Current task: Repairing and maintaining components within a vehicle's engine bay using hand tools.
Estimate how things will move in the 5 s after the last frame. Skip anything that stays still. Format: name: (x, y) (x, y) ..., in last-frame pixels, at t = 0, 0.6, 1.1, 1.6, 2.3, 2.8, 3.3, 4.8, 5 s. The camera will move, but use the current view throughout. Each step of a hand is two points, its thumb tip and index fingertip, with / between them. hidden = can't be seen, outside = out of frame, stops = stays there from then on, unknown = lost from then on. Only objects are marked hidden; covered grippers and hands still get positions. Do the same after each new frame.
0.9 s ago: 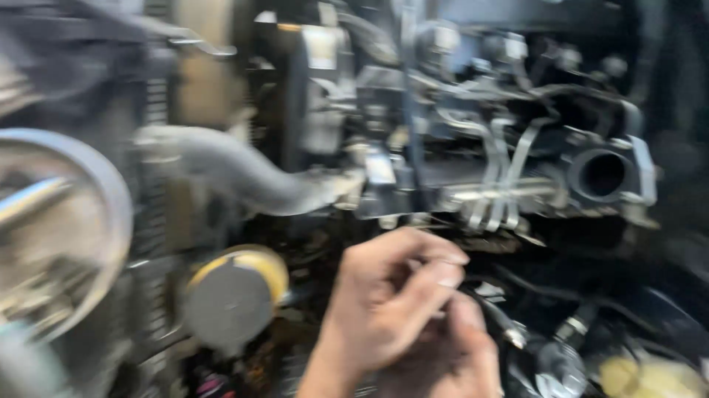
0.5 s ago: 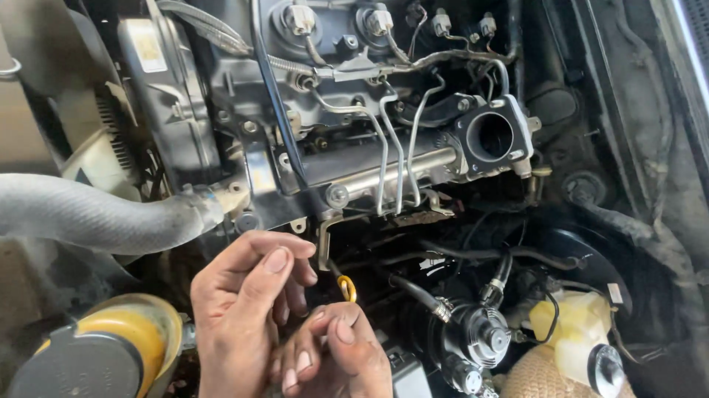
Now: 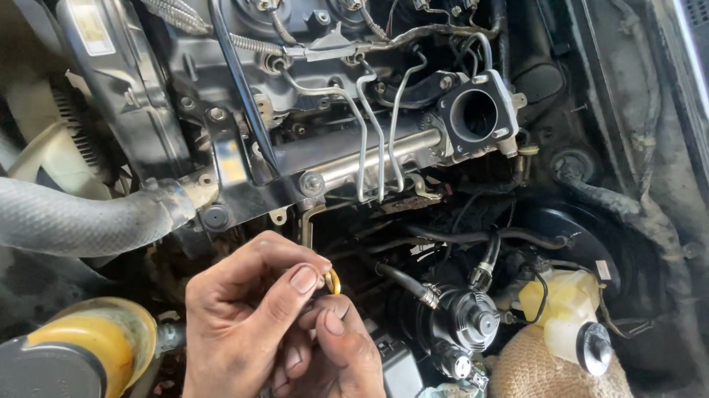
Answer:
left hand: (305, 271)/(319, 270) (314, 271)/(322, 262) (321, 278)/(329, 265) (349, 298)/(354, 283) (320, 275)/(329, 272) (250, 244)/(253, 232) (278, 266)/(281, 262) (312, 260)/(323, 266) (306, 264)/(316, 269)
right hand: (337, 318)/(310, 323) (337, 318)/(308, 322) (346, 321)/(320, 330) (357, 316)/(328, 306) (342, 326)/(322, 335) (311, 336)/(292, 349) (321, 354)/(296, 358) (369, 316)/(344, 324) (360, 320)/(340, 334)

